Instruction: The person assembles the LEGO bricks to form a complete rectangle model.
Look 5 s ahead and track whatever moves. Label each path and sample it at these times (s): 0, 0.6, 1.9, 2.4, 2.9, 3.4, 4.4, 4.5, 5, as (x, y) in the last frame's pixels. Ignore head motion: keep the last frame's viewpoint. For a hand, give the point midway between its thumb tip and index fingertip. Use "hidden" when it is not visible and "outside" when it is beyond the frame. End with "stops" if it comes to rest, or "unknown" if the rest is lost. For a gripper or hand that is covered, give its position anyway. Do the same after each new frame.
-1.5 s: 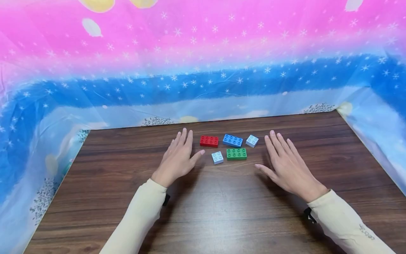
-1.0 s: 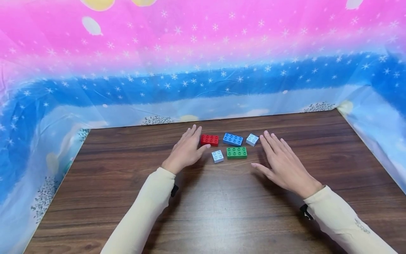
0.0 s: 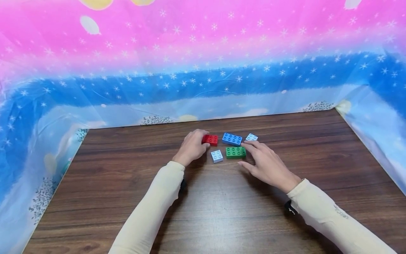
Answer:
red LEGO brick: (211, 140) (207, 142) (194, 156) (195, 161) (199, 165) (207, 169) (216, 169) stops
green LEGO brick: (236, 152) (236, 152) (236, 152) (236, 152) (241, 153) (246, 158) (242, 166) stops
left hand: (205, 138) (202, 140) (190, 154) (191, 159) (195, 163) (202, 166) (211, 167) stops
right hand: (235, 152) (233, 150) (233, 149) (234, 149) (239, 151) (244, 155) (241, 164) (240, 164) (238, 165)

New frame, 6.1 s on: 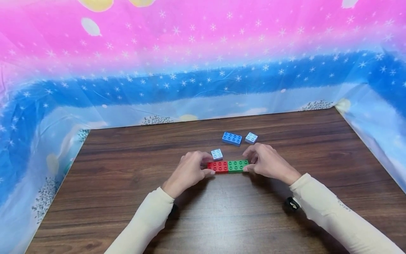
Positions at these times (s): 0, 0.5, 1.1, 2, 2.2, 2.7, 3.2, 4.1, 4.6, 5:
blue LEGO brick: (232, 138) (232, 138) (232, 138) (231, 139) (232, 140) (232, 146) (233, 154) (228, 162) stops
left hand: (210, 163) (204, 157) (202, 156) (202, 155) (204, 155) (208, 155) (210, 155) (217, 161) stops
right hand: (238, 161) (239, 148) (234, 139) (230, 139) (231, 140) (233, 146) (232, 153) (229, 160) stops

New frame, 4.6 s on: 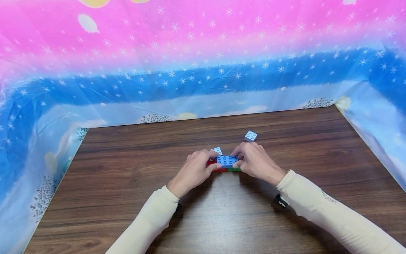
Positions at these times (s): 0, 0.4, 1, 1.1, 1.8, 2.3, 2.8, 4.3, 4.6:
right hand: (227, 160) (227, 160) (227, 160) (227, 160) (228, 160) (227, 161) (236, 147) (246, 137) (246, 140)

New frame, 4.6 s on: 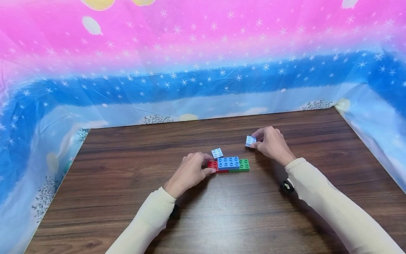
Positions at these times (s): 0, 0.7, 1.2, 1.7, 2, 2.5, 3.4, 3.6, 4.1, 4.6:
small pale blue LEGO brick: (251, 142) (247, 155) (245, 160) stops
small pale blue LEGO brick: (217, 153) (217, 153) (217, 153) (217, 153) (217, 153) (218, 153) (218, 152) (218, 152) (213, 151) (206, 153)
left hand: (210, 163) (211, 163) (211, 163) (209, 159) (209, 153) (213, 151) (214, 152) (214, 152) (210, 150) (203, 151)
right hand: (247, 141) (242, 153) (241, 159) stops

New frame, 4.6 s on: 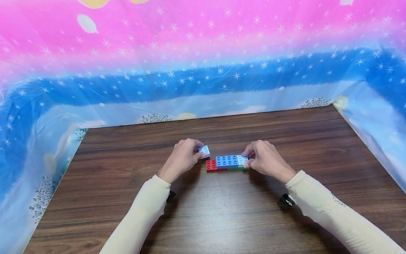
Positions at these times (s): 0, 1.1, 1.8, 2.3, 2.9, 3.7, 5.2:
red LEGO brick: (213, 167) (213, 167) (213, 167) (213, 167) (213, 167) (218, 163) (217, 147)
green LEGO brick: (238, 169) (238, 169) (238, 169) (238, 169) (238, 169) (238, 162) (236, 147)
blue LEGO brick: (227, 162) (227, 162) (227, 162) (227, 162) (227, 162) (227, 155) (226, 142)
small pale blue LEGO brick: (243, 161) (243, 161) (243, 161) (243, 161) (243, 161) (242, 153) (240, 140)
small pale blue LEGO brick: (204, 152) (209, 161) (211, 162) (211, 161) (212, 161) (212, 155) (211, 143)
left hand: (201, 150) (205, 159) (207, 160) (208, 161) (208, 161) (209, 154) (205, 144)

